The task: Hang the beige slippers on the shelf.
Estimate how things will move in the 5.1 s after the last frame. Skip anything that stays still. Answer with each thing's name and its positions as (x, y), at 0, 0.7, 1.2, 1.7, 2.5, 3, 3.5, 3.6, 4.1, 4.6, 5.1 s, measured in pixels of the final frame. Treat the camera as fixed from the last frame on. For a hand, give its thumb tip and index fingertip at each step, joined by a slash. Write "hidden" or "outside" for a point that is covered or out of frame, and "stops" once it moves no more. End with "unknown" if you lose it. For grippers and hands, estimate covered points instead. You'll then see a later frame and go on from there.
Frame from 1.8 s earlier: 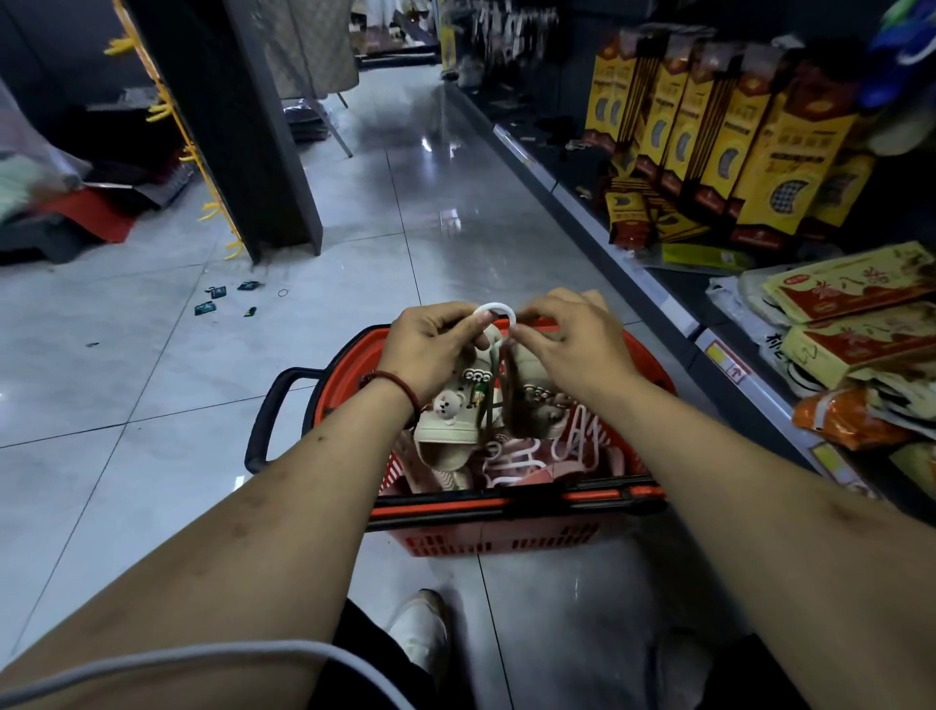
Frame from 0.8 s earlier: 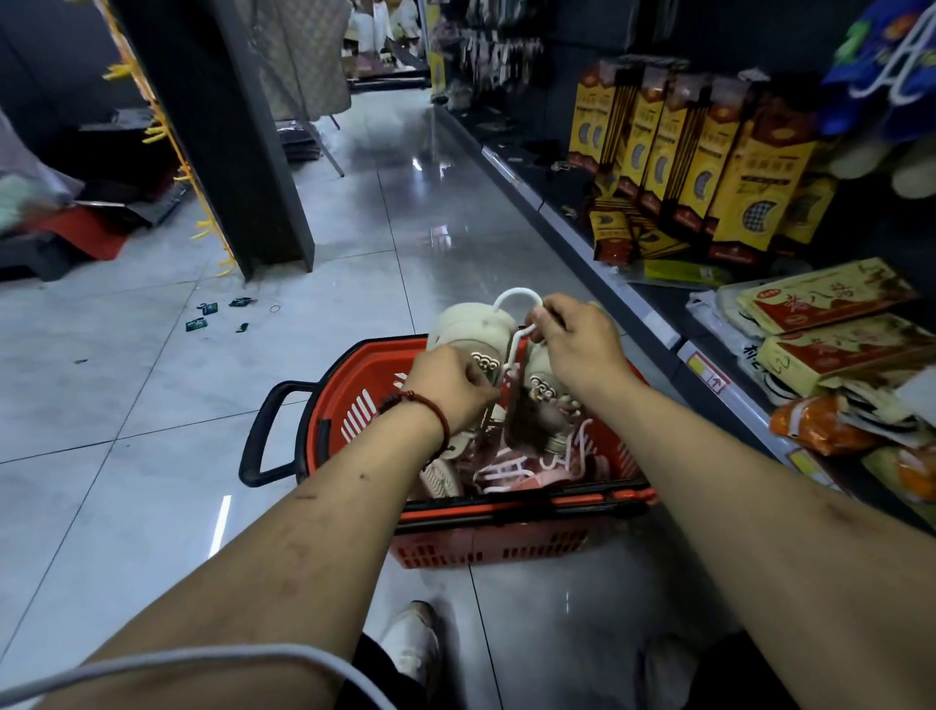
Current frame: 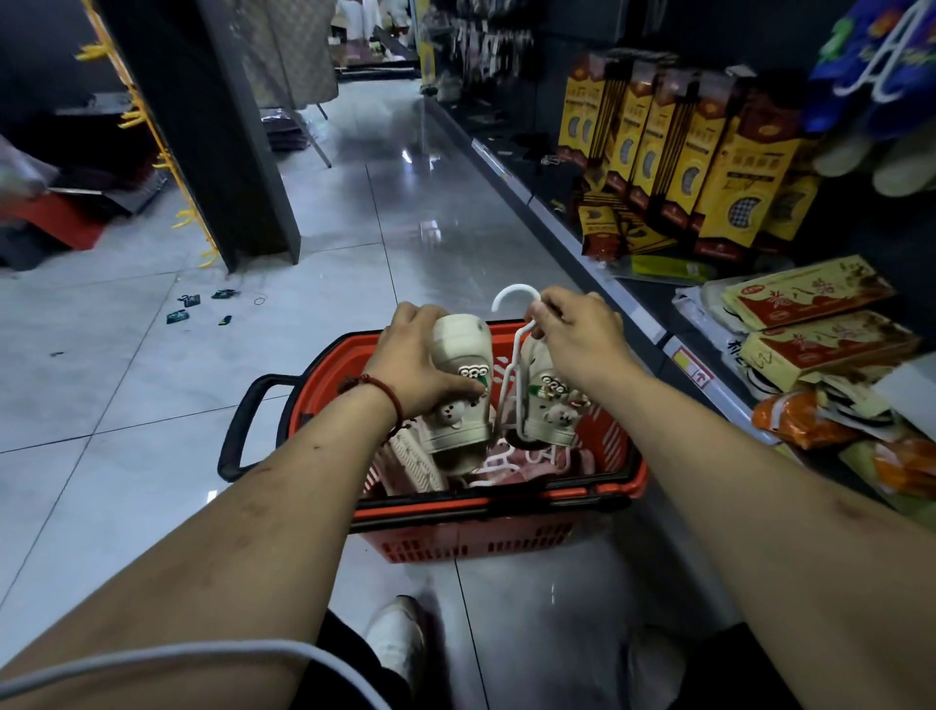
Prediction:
pair of beige clogs on a white hanger: (505, 384) (506, 403) (537, 395) (589, 388) (532, 347) (513, 335) (690, 308) (824, 291) hidden hidden hidden
left hand: (485, 392)/(452, 325) (498, 346)/(479, 327) (507, 328)/(501, 326) (547, 384)/(543, 361) (511, 346)/(516, 354) (502, 338)/(502, 340) (640, 299)/(641, 304) (730, 281)/(728, 291) outside unknown
right hand: (538, 296)/(532, 321) (521, 307)/(519, 329) (542, 302)/(545, 322) (594, 296)/(591, 318) (572, 288)/(576, 285) (514, 342)/(507, 362) (656, 300)/(645, 329) (741, 281)/(726, 316) outside unknown

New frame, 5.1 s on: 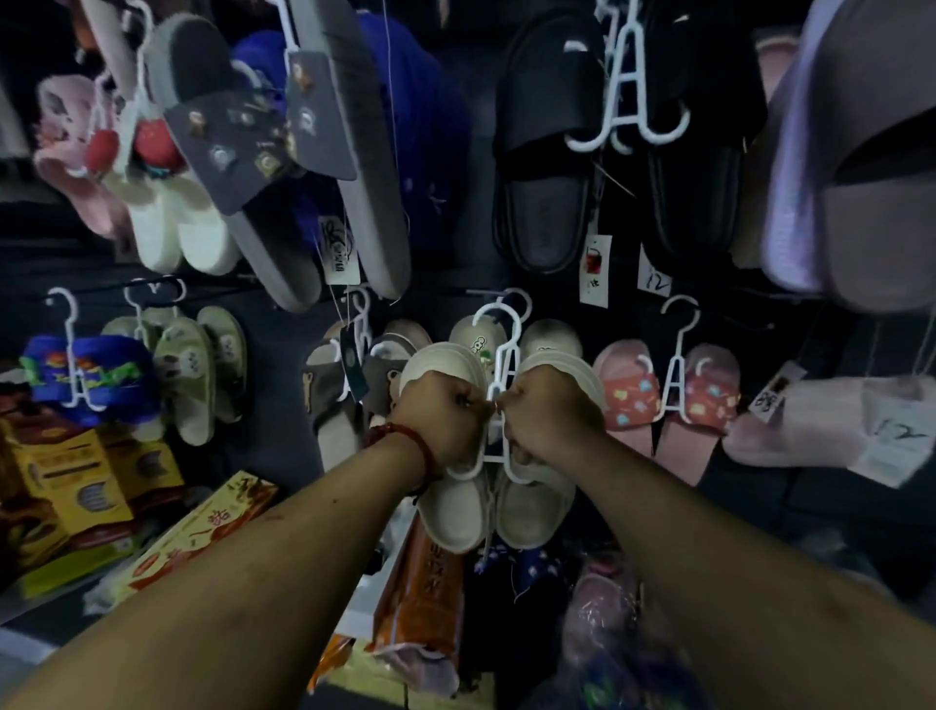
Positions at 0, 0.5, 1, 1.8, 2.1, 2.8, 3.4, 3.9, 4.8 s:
pair of beige clogs on a white hanger: (499, 435) (505, 396) (493, 384) (383, 532) hidden hidden hidden hidden hidden
left hand: (487, 400)/(482, 418) (496, 365)/(494, 378) (452, 402)/(457, 394) outside unknown
right hand: (501, 389)/(509, 419) (502, 358)/(510, 379) (499, 377)/(497, 369) outside unknown

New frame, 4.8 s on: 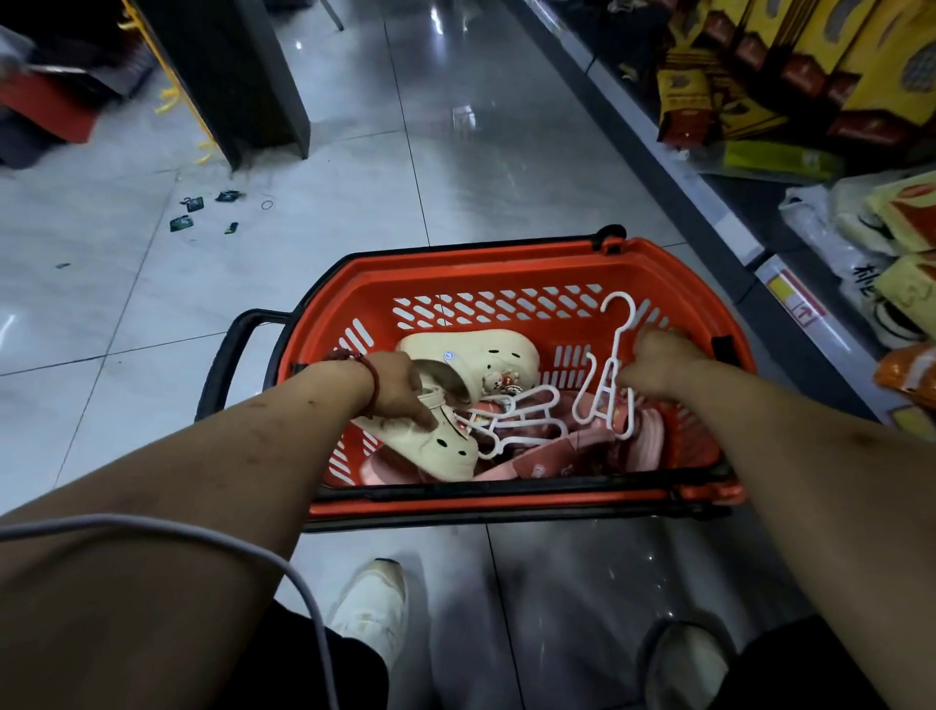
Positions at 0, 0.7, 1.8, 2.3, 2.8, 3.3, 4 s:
beige clog with charms: (427, 436) (427, 438) (498, 257) (597, 219) (627, 230) (610, 237) (603, 121)
beige clog with charms: (480, 365) (480, 365) (448, 406) (505, 439) (524, 474) (530, 472) (520, 383)
white plastic shoe hanger: (607, 381) (580, 378) (615, 280) (612, 198) (629, 179) (655, 153) (689, 57)
left hand: (440, 423)/(401, 418) (438, 430)/(433, 412) (492, 272)/(465, 258) (559, 234)/(575, 263) (570, 228)/(610, 255) (460, 403)/(438, 415) (488, 379)/(481, 389)
right hand: (621, 372)/(628, 366) (591, 387)/(592, 388) (666, 233)/(655, 222) (532, 295)/(612, 228) (610, 284)/(641, 245) (642, 244)/(651, 223) (643, 180)/(637, 164)

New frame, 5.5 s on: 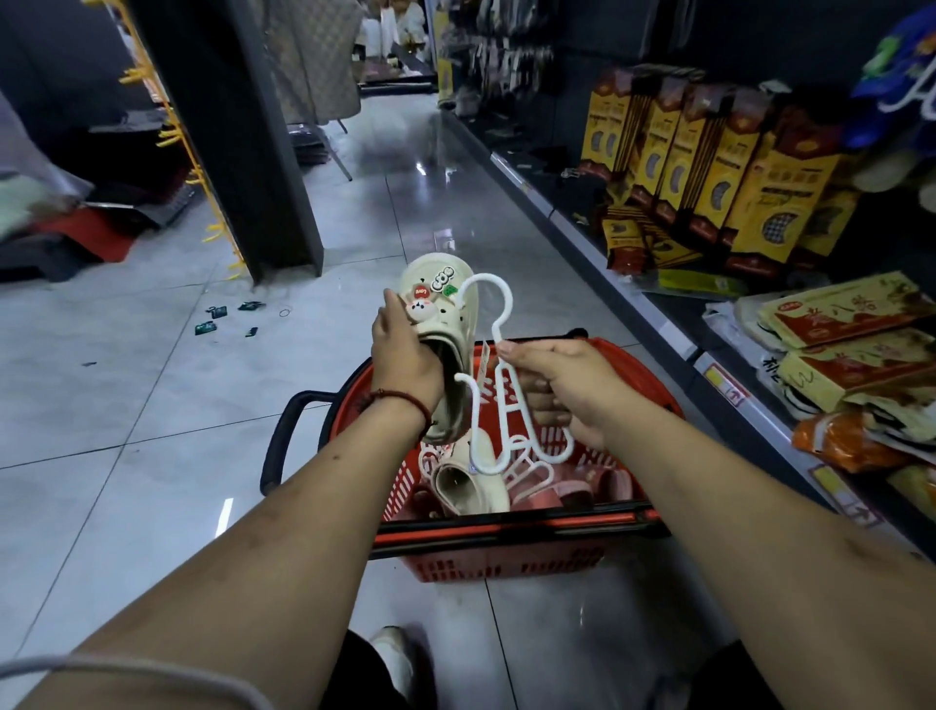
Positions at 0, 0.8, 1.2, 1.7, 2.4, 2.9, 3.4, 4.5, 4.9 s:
beige clog with charms: (439, 329) (499, 361) (478, 406) (446, 385) (389, 418) (398, 430) (446, 451) (416, 437) (405, 434)
beige clog with charms: (468, 477) (468, 477) (468, 477) (468, 477) (469, 461) (485, 408) (543, 329) (500, 379) (482, 390)
white plastic shoe hanger: (505, 388) (534, 345) (499, 348) (459, 342) (409, 371) (419, 369) (465, 382) (437, 366) (433, 378)
left hand: (409, 343)/(382, 288) (463, 381)/(481, 327) (496, 330)/(483, 312) (438, 314)/(440, 318) (398, 320)/(396, 320) (400, 317)/(398, 322) (459, 318)/(449, 333) (439, 297)/(432, 307) (443, 315)/(434, 331)
right hand: (499, 350)/(508, 376) (526, 313)/(533, 327) (493, 332)/(499, 344) (495, 361)/(488, 350) (493, 475)/(514, 459) (516, 427)/(515, 424) (547, 365)/(572, 331) (524, 439)/(524, 357) (510, 382)/(490, 364)

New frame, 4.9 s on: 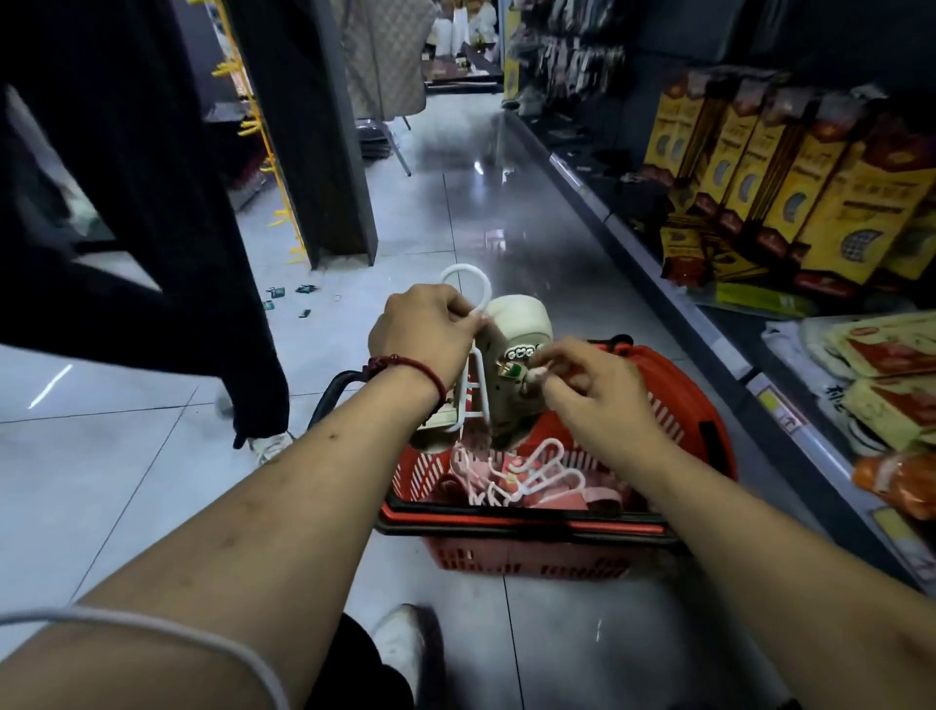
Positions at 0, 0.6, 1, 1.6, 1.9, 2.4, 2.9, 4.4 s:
beige clog with charms: (439, 417) (464, 419) (486, 393) (530, 353) (602, 368) (913, 355) outside hidden
beige clog with charms: (515, 366) (550, 364) (569, 366) (641, 363) (730, 368) outside hidden hidden
white plastic shoe hanger: (471, 366) (496, 355) (526, 345) (591, 338) (658, 338) outside hidden hidden
left hand: (486, 305)/(476, 321) (516, 324)/(503, 327) (523, 349)/(523, 348) (579, 354)/(586, 355) (635, 353)/(653, 354) outside unknown
right hand: (546, 378)/(528, 358) (507, 380)/(509, 401) (527, 346)/(529, 382) (587, 352)/(576, 376) (659, 352)/(647, 382) outside unknown

